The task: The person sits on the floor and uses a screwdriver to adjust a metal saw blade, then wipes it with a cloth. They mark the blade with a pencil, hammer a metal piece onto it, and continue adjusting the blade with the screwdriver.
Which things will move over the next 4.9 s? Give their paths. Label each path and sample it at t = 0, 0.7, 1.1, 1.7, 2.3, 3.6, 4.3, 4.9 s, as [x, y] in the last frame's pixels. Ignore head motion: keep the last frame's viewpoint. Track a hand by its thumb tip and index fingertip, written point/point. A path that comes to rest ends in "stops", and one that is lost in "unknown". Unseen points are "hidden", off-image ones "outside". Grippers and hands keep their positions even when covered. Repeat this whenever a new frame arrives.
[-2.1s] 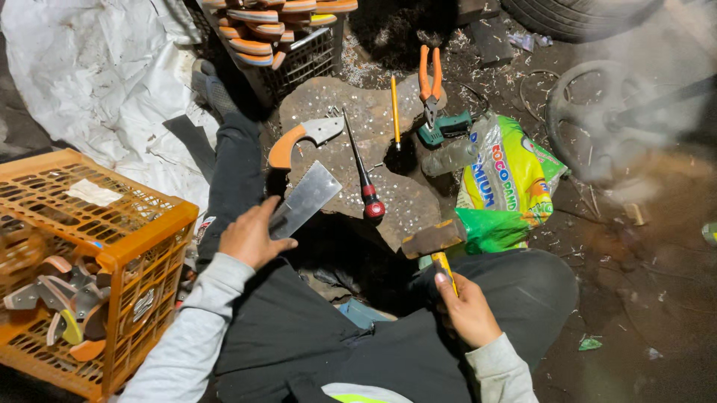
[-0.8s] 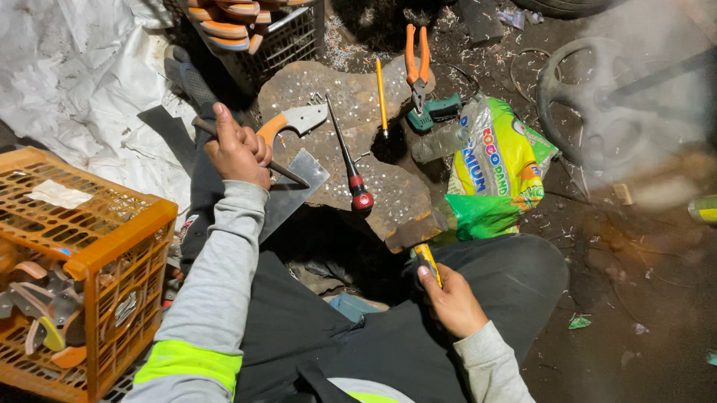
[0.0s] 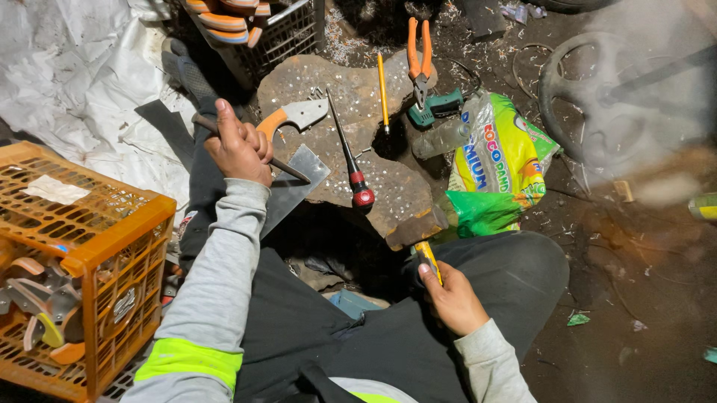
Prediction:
steel saw blade: [278, 201] [278, 201] [278, 201] [278, 201] [278, 201] [278, 201] [234, 239] [254, 212]
yellow-handled hammer: [423, 249] [429, 243] [372, 166] [561, 132] [409, 291] [358, 115] [391, 292] [357, 217]
steel punch rod: [252, 150] [269, 151] [300, 158] [314, 142] [270, 144] [319, 142] [229, 210] [229, 247]
left hand: [216, 102]/[233, 151] [264, 108]/[273, 146] [312, 138]/[311, 156] [323, 121]/[321, 143] [273, 106]/[287, 139] [329, 132]/[329, 141] [242, 207]/[235, 197] [269, 236]/[277, 190]
right hand: [422, 267]/[419, 278] [428, 260]/[429, 271] [378, 213]/[391, 199] [363, 187]/[378, 183] [413, 310]/[426, 324] [346, 172]/[374, 171] [392, 306]/[403, 315] [355, 245]/[367, 240]

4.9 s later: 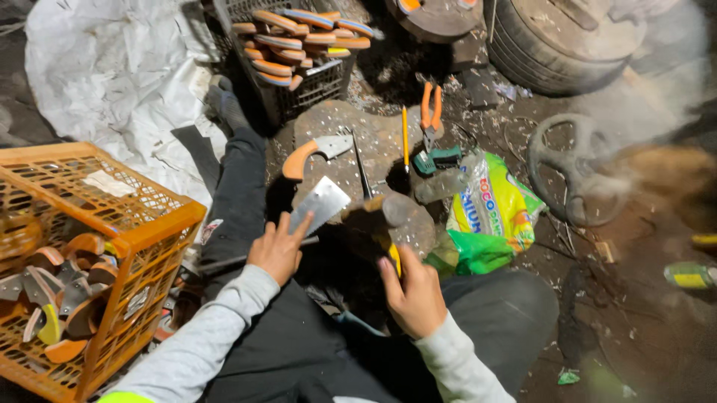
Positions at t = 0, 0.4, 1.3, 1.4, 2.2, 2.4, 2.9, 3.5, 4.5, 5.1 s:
steel saw blade: [308, 215] [305, 211] [301, 213] [312, 203] [306, 217] [309, 206] [281, 248] [324, 251] [468, 231] [466, 224]
yellow-handled hammer: [388, 235] [345, 196] [352, 183] [364, 166] [351, 186] [379, 189] [430, 216] [411, 234] stops
steel punch rod: [258, 256] [254, 252] [253, 247] [256, 245] [257, 251] [250, 249] [239, 233] [294, 232] [343, 254] [344, 239]
left hand: [293, 252]/[310, 209] [296, 243]/[303, 228] [296, 243]/[307, 217] [296, 243]/[306, 220] [296, 246]/[316, 208] [294, 243]/[312, 203] [272, 240]/[277, 238] [315, 245]/[310, 244] [334, 259]/[336, 252] [353, 170]/[360, 153]
right hand: [384, 259]/[394, 256] [345, 208]/[356, 204] [352, 198]/[366, 199] [358, 191]/[373, 193] [349, 198]/[361, 198] [376, 204]/[384, 213] [429, 233]/[448, 229] [399, 256]/[421, 239] [458, 229]/[448, 224] [448, 231]/[438, 229]

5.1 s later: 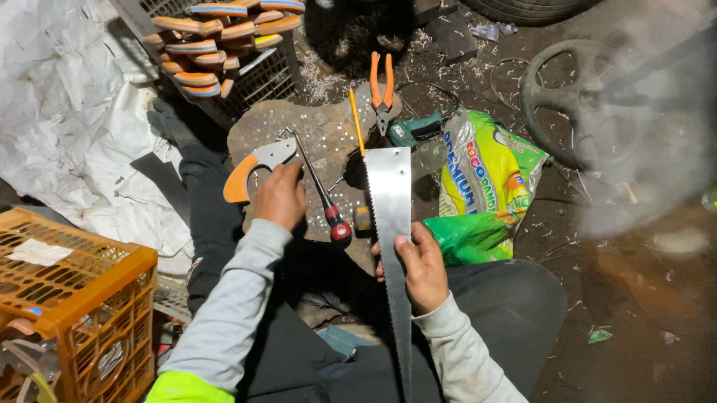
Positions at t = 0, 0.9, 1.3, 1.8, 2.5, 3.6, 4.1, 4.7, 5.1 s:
steel saw blade: [393, 244] [445, 193] [315, 325] [334, 325] [389, 336] [413, 359] [428, 366] [479, 385] [481, 376]
steel punch rod: [283, 259] [270, 223] stops
orange and grey saw handle: [255, 160] [199, 295] [239, 310] [245, 305] [259, 342] [288, 355] [297, 364] [300, 351] [289, 351]
left hand: [294, 181]/[296, 161] [196, 293]/[200, 254] [227, 312]/[247, 269] [247, 317]/[255, 275] [262, 361]/[284, 317] [282, 379]/[304, 335] [285, 393]/[307, 347] [264, 402]/[291, 368] [263, 390]/[280, 362]
right hand: [400, 236]/[390, 234] [433, 274]/[442, 248] [312, 325]/[361, 320] [328, 326]/[374, 319] [339, 334]/[381, 311] [337, 355]/[389, 341] [348, 367]/[411, 348] [360, 360]/[445, 343] [352, 359]/[437, 342]

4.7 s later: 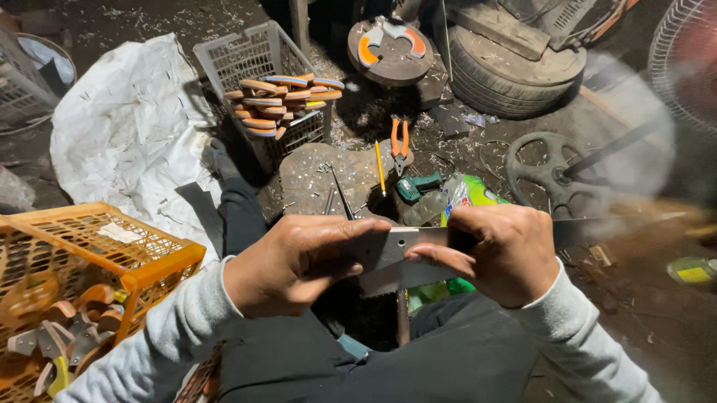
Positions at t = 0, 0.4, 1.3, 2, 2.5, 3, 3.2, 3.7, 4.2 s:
steel saw blade: [493, 244] [494, 243] [325, 187] [292, 177] [260, 196] [263, 206] [266, 206] [272, 207] [270, 211]
orange and grey saw handle: [370, 252] [359, 258] [276, 284] [259, 277] [222, 307] [226, 312] [229, 313] [229, 312] [239, 318]
clear plastic bottle: [426, 208] [426, 208] [426, 208] [447, 116] [392, 160] [386, 148] [387, 146] [387, 165] [444, 174]
left hand: [349, 274]/[384, 222] [343, 277]/[375, 223] [274, 274]/[279, 252] [257, 261]/[259, 242] [221, 297]/[221, 276] [225, 300]/[224, 279] [226, 302]/[226, 281] [227, 302]/[228, 281] [237, 306]/[244, 282]
right hand: [412, 256]/[468, 243] [405, 259]/[463, 245] [480, 185]/[501, 176] [438, 126]/[462, 109] [348, 171]/[341, 159] [351, 163]/[338, 158] [351, 162]/[336, 156] [361, 175]/[351, 147] [439, 169]/[458, 154]

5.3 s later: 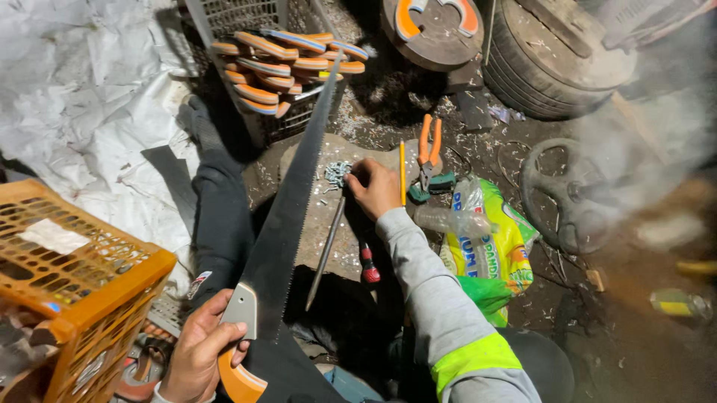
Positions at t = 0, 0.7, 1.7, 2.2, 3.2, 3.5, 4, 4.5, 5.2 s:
steel saw blade: [291, 210] [293, 213] [384, 228] [378, 235] [245, 216] [256, 217] [349, 196] [354, 221] [315, 221]
orange and grey saw handle: [235, 341] [236, 345] [318, 363] [313, 373] [234, 347] [241, 344] [312, 339] [320, 358] [287, 358]
small silver screw: hidden [352, 182] [337, 328] [328, 333] [229, 301] [238, 297] [316, 294] [326, 311] hidden
small silver screw: hidden hidden hidden hidden hidden [364, 184] [320, 327] [326, 357] hidden
left hand: [241, 325]/[248, 301] [243, 326]/[249, 303] [317, 319]/[342, 300] [312, 327]/[335, 314] [204, 305]/[237, 299] [212, 297]/[245, 294] [293, 293]/[320, 282] [308, 314]/[330, 294] [305, 312]/[306, 319]
right hand: [347, 176]/[355, 172] [356, 177]/[359, 176] [344, 346]/[339, 328] [330, 347]/[342, 343] [355, 192]/[350, 176] [352, 175]/[356, 171] [333, 331]/[328, 319] [326, 363]/[335, 357] [357, 265]/[377, 256]

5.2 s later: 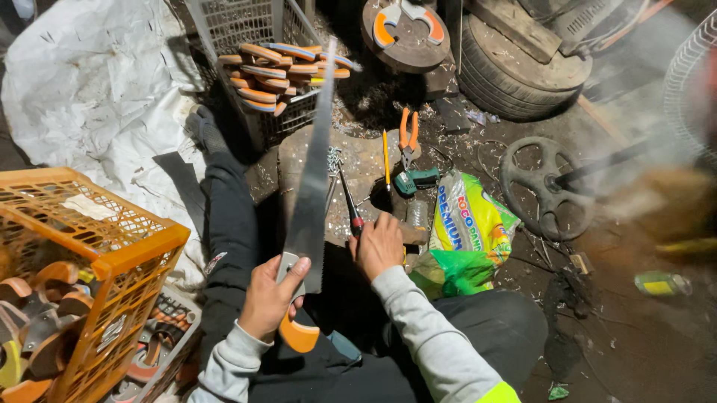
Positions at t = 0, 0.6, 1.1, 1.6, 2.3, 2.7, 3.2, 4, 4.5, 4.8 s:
steel saw blade: [313, 185] [323, 180] [361, 198] [349, 209] [346, 191] [351, 189] [346, 187] [346, 191] stops
orange and grey saw handle: [291, 302] [284, 297] [285, 283] [273, 282] [274, 283] [275, 283] [275, 280] [278, 279] stops
red-handled screwdriver: [354, 216] [408, 223] [376, 270] [419, 248] [365, 337] [364, 337] [369, 332] stops
left hand: [307, 262]/[308, 271] [303, 257]/[301, 270] [308, 268]/[298, 272] [297, 269]/[288, 272] [302, 262]/[294, 267] [300, 262]/[295, 262] [293, 263]/[286, 262] [298, 265]/[290, 264] [302, 264]/[296, 262] [304, 264]/[297, 262]
right hand: [353, 237]/[370, 228] [416, 247]/[416, 244] [394, 303]/[398, 294] [421, 279]/[426, 270] [387, 364]/[387, 352] [388, 363]/[386, 358] [408, 357]/[401, 347] [417, 372]/[421, 354] [422, 356]/[413, 354] [405, 376]/[408, 350]

